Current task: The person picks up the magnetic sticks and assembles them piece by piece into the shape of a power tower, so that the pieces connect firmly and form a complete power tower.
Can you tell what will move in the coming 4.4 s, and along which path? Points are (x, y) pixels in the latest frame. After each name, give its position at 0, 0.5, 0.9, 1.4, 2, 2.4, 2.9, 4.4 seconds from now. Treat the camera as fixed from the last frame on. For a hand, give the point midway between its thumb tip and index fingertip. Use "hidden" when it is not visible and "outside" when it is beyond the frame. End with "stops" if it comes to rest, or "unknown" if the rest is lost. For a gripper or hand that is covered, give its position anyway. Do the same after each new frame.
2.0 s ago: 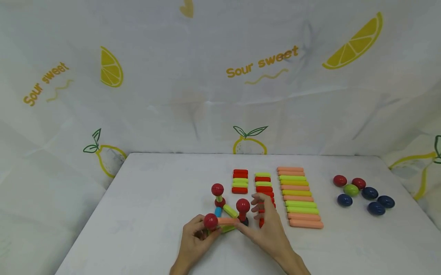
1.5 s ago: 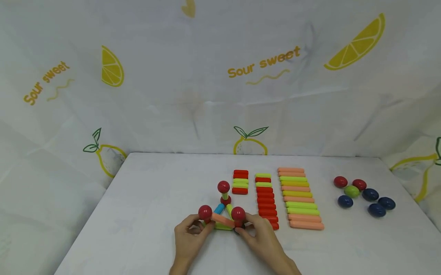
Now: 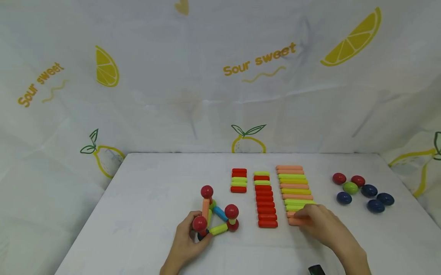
long peach magnetic stick: (302, 222) (299, 227) (235, 235) (220, 229) (218, 225) (217, 223) (219, 223) (201, 213)
left hand: (216, 226) (213, 225) (213, 227) (212, 227) (213, 228) (213, 227) (213, 226) (203, 224)
right hand: (299, 226) (292, 228) (233, 241) (218, 233) (214, 227) (232, 214) (238, 219) (214, 264)

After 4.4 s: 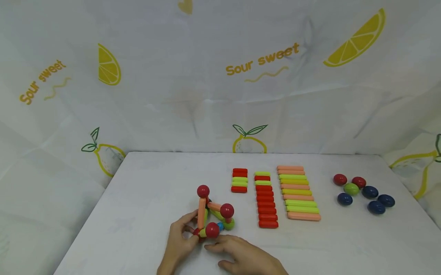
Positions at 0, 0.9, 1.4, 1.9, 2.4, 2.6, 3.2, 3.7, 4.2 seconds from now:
long peach magnetic stick: (304, 216) (304, 216) (300, 215) (299, 218) (292, 215) (250, 231) (203, 232) (202, 225) (210, 224)
right hand: (215, 264) (229, 252) (305, 224) (302, 221) (294, 219) (252, 233) (209, 235) (211, 229) (233, 219)

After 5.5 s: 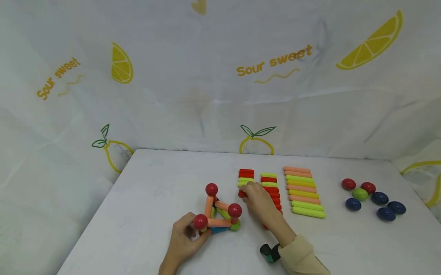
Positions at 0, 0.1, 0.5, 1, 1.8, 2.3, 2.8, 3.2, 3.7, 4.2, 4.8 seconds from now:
magnetic stick-and-ball tower: (218, 214) (218, 214) (217, 214) (211, 210) (213, 209) (216, 214) (212, 215) (216, 223) (216, 222) (216, 222) (212, 214)
long peach magnetic stick: (209, 207) (209, 207) (209, 207) (209, 207) (210, 200) (219, 205) (217, 209) (223, 214) (223, 213) (224, 213) hidden
short red magnetic stick: (243, 194) (243, 194) (224, 203) (216, 217) (210, 212) (207, 213) (205, 212) (206, 213) (207, 211) (206, 210) (209, 207)
short lime magnetic stick: (243, 184) (243, 184) (243, 184) (243, 184) (243, 184) (243, 184) (243, 184) (243, 184) (242, 189) (240, 190) (215, 220)
left hand: (213, 228) (213, 229) (213, 229) (213, 229) (206, 219) (203, 221) (218, 225) (217, 229) (219, 230) (220, 230) (223, 229)
right hand: (246, 197) (245, 196) (226, 206) (218, 222) (227, 221) (213, 237) (208, 230) (246, 191) (247, 192) (241, 193) (214, 225)

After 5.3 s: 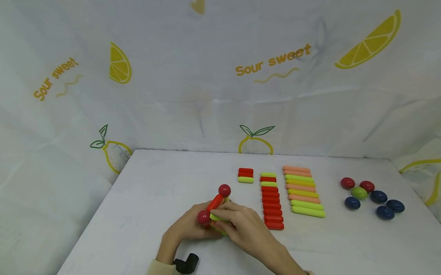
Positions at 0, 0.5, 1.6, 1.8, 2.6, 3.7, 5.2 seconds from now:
magnetic stick-and-ball tower: (216, 211) (218, 210) (224, 215) (224, 215) (224, 215) (223, 215) (233, 217)
short red magnetic stick: (215, 203) (216, 203) (216, 204) (216, 204) (216, 204) (215, 204) (225, 207)
short lime magnetic stick: (216, 218) (221, 216) (223, 219) (223, 219) (223, 219) (223, 219) (233, 222)
short lime magnetic stick: (245, 180) (245, 180) (243, 184) (243, 187) (234, 198) (231, 201) (242, 208)
short red magnetic stick: (245, 174) (245, 174) (245, 174) (245, 174) hidden hidden (247, 185)
left hand: (229, 224) (228, 224) (227, 227) (227, 227) (227, 227) (227, 226) (238, 227)
right hand: (216, 222) (220, 223) (248, 186) (247, 189) (237, 197) (232, 194) (249, 184)

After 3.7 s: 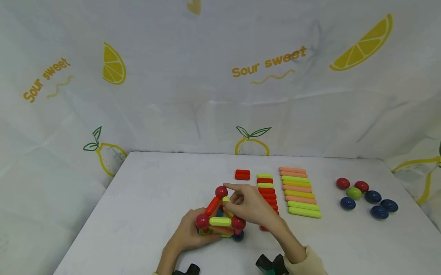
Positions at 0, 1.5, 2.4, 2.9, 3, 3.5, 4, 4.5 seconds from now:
magnetic stick-and-ball tower: (220, 217) (230, 219) stops
short red magnetic stick: (212, 206) (222, 210) stops
short lime magnetic stick: (220, 222) (229, 226) stops
short lime magnetic stick: (228, 203) (239, 210) stops
short red magnetic stick: hidden (244, 186) (250, 179) (239, 184) (236, 184) (229, 186) stops
left hand: (225, 228) (235, 229) stops
right hand: (229, 196) (246, 185) (252, 181) (241, 185) (238, 185) (230, 189) (232, 187) (250, 174)

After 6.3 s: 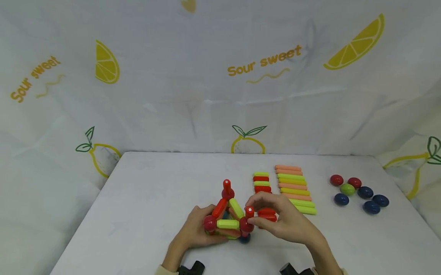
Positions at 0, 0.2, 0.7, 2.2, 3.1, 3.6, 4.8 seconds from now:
magnetic stick-and-ball tower: (228, 218) (228, 218) (226, 211) (226, 215) (224, 205) stops
short red magnetic stick: (219, 208) (219, 208) (216, 203) (222, 221) (224, 211) stops
short lime magnetic stick: (228, 224) (228, 224) (228, 216) (237, 212) (231, 195) stops
short lime magnetic stick: (236, 209) (236, 209) (233, 200) (222, 203) (216, 196) stops
short red magnetic stick: (227, 186) (226, 186) (221, 181) (205, 205) (222, 175) stops
short red magnetic stick: (249, 213) (249, 215) (247, 204) (236, 186) (206, 204) stops
short red magnetic stick: hidden hidden hidden (264, 212) (241, 203) stops
red magnetic ball: (336, 180) (336, 180) (336, 180) (336, 180) (336, 180) (336, 180) (327, 166)
left hand: (232, 227) (232, 227) (232, 221) (230, 224) (228, 215) (226, 215) (217, 205)
right hand: (252, 216) (251, 219) (251, 211) (264, 216) (243, 206) (243, 206) (327, 166)

